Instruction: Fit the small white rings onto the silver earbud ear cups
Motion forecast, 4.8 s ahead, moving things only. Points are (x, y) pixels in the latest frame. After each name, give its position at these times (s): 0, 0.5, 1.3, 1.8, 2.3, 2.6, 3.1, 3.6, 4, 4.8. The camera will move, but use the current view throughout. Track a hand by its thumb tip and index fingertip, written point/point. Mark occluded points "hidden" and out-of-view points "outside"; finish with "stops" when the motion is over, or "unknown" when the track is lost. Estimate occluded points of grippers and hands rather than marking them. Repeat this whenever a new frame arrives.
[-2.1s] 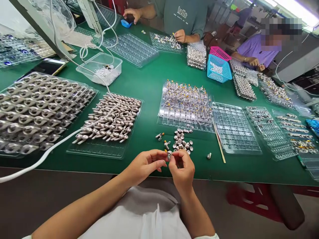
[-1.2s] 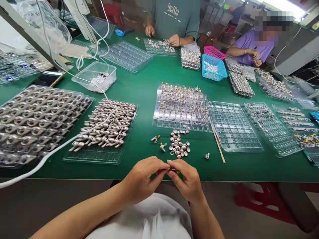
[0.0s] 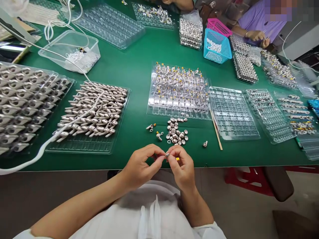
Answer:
silver earbud body with yellow tab: (169, 155) (169, 158) (165, 164) (179, 164) (183, 166) (178, 166) (179, 160) (169, 162) (168, 159) (167, 157)
round silver ear cup cap: hidden hidden hidden hidden hidden hidden (173, 153) (165, 161) (162, 158) (163, 157)
left hand: (163, 156)/(165, 159) (163, 158)/(165, 163) (161, 158)/(162, 164) (141, 141)/(147, 142) (168, 137)/(167, 139) (169, 136)/(167, 139) (173, 153)/(173, 151) (166, 158)/(173, 154) (164, 160)/(164, 157) (162, 157)/(165, 156)
right hand: (170, 156)/(169, 160) (170, 158)/(170, 162) (167, 165)/(167, 167) (181, 164)/(181, 168) (183, 164)/(184, 169) (180, 165)/(181, 169) (180, 164)/(180, 165) (170, 167)/(170, 167) (171, 162)/(171, 165) (171, 160)/(169, 161)

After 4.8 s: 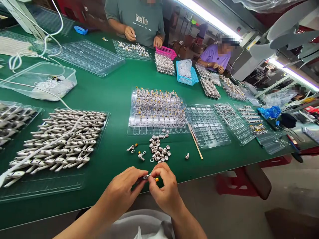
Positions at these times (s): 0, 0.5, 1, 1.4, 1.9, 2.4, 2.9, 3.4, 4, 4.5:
silver earbud body with yellow tab: (150, 177) (152, 175) (154, 171) (153, 171) (152, 171) (152, 173) (151, 175) (149, 174) (151, 173) (152, 175)
round silver ear cup cap: (146, 177) (148, 174) (148, 172) (148, 171) (148, 172) (147, 174) (147, 177) (145, 176) (147, 175) (149, 178)
left hand: (144, 178)/(148, 175) (147, 179)/(150, 172) (149, 174)/(151, 169) (148, 174)/(150, 168) (148, 175)/(151, 170) (147, 176)/(153, 172) (145, 177)/(152, 174) (145, 177)/(151, 172) (150, 174)/(149, 173) (150, 179)/(150, 178)
right hand: (153, 179)/(152, 181) (153, 176)/(153, 178) (158, 172)/(157, 175) (156, 172)/(155, 174) (153, 172)/(153, 176) (153, 173)/(153, 176) (150, 175)/(152, 179) (149, 174)/(150, 176) (152, 177)/(151, 169) (153, 178)/(152, 169)

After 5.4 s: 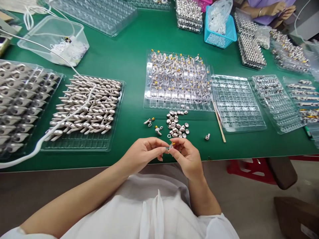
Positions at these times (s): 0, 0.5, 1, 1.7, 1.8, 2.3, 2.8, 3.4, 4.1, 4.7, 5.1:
silver earbud body with yellow tab: (170, 146) (171, 147) (171, 148) (170, 151) (170, 150) (169, 145) (169, 146) (166, 147) (163, 152) (168, 146) (166, 147)
round silver ear cup cap: (167, 148) (166, 149) (167, 149) (166, 152) (166, 151) (164, 146) (165, 147) (163, 148) (159, 152) (163, 147) (162, 147)
left hand: (169, 149)/(169, 149) (168, 150)/(169, 149) (167, 151)/(170, 148) (165, 154)/(168, 153) (165, 153)/(168, 152) (165, 146)/(167, 144) (166, 148)/(167, 145) (166, 148)/(165, 147) (161, 152)/(162, 151) (163, 148)/(166, 145) (164, 146)/(165, 144)
right hand: (170, 150)/(171, 141) (170, 151)/(172, 139) (168, 152)/(167, 141) (165, 154)/(166, 149) (165, 153)/(166, 148) (172, 150)/(171, 143) (170, 150)/(169, 145) (168, 152)/(166, 146) (166, 155)/(163, 149) (170, 149)/(167, 146) (169, 151)/(166, 146)

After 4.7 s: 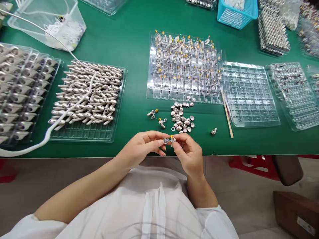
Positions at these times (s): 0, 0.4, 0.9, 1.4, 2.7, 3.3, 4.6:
silver earbud body with yellow tab: (172, 139) (170, 141) (168, 141) (165, 140) (172, 140) (170, 151) (169, 143)
round silver ear cup cap: (166, 141) (166, 140) (164, 140) (163, 142) (168, 143) (169, 150) (168, 141)
left hand: (166, 142)/(170, 139) (168, 139)/(168, 138) (166, 138)/(166, 139) (165, 139)/(164, 139) (170, 143)/(170, 142) (169, 152)/(172, 143) (167, 143)/(172, 140)
right hand: (174, 143)/(171, 139) (172, 145)/(170, 140) (171, 146)/(167, 140) (170, 144)/(165, 140) (174, 143)/(174, 140) (171, 148)/(175, 143) (172, 144)/(171, 148)

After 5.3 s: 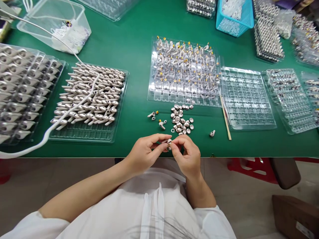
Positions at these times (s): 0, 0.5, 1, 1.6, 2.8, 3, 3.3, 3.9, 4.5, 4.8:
silver earbud body with yellow tab: (169, 144) (169, 146) (163, 149) (149, 148) (180, 154) (186, 153) (191, 152) (191, 148) (180, 151) (175, 149)
round silver ear cup cap: (169, 141) (169, 143) (163, 145) (150, 144) (180, 150) (187, 149) (191, 148) (190, 147) (183, 146) (179, 146)
left hand: (170, 145)/(172, 138) (169, 146)/(172, 140) (163, 147)/(167, 142) (148, 146)/(156, 142) (181, 152)/(182, 147) (187, 150)/(187, 146) (190, 149)/(190, 147) (189, 150)/(193, 145) (178, 149)/(185, 147) (174, 147)/(181, 145)
right hand: (173, 145)/(171, 147) (172, 143)/(173, 147) (167, 149)/(163, 146) (154, 149)/(150, 143) (184, 153)/(182, 151) (190, 151)/(190, 149) (196, 152)/(196, 151) (195, 149)/(192, 150) (182, 150)/(182, 153) (178, 147)/(179, 151)

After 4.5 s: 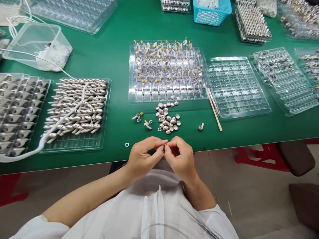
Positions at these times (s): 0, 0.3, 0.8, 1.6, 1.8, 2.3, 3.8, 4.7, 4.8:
silver earbud body with yellow tab: (164, 149) (160, 147) (155, 141) (161, 141) stops
round silver ear cup cap: (167, 143) (163, 143) (155, 143) (163, 141) stops
left hand: (162, 146)/(169, 144) (159, 145)/(166, 143) (155, 137)/(159, 136) (160, 138)/(164, 134) (161, 138)/(162, 134) (164, 137)/(165, 134) (162, 138)/(165, 136) (159, 139)/(161, 136) (159, 140)/(161, 136)
right hand: (167, 147)/(167, 150) (163, 145)/(164, 149) (157, 150)/(162, 138) (166, 145)/(165, 141) (164, 143)/(163, 141) (165, 144)/(164, 141) (165, 146)/(162, 142) (163, 144)/(163, 141) (163, 144)/(163, 140)

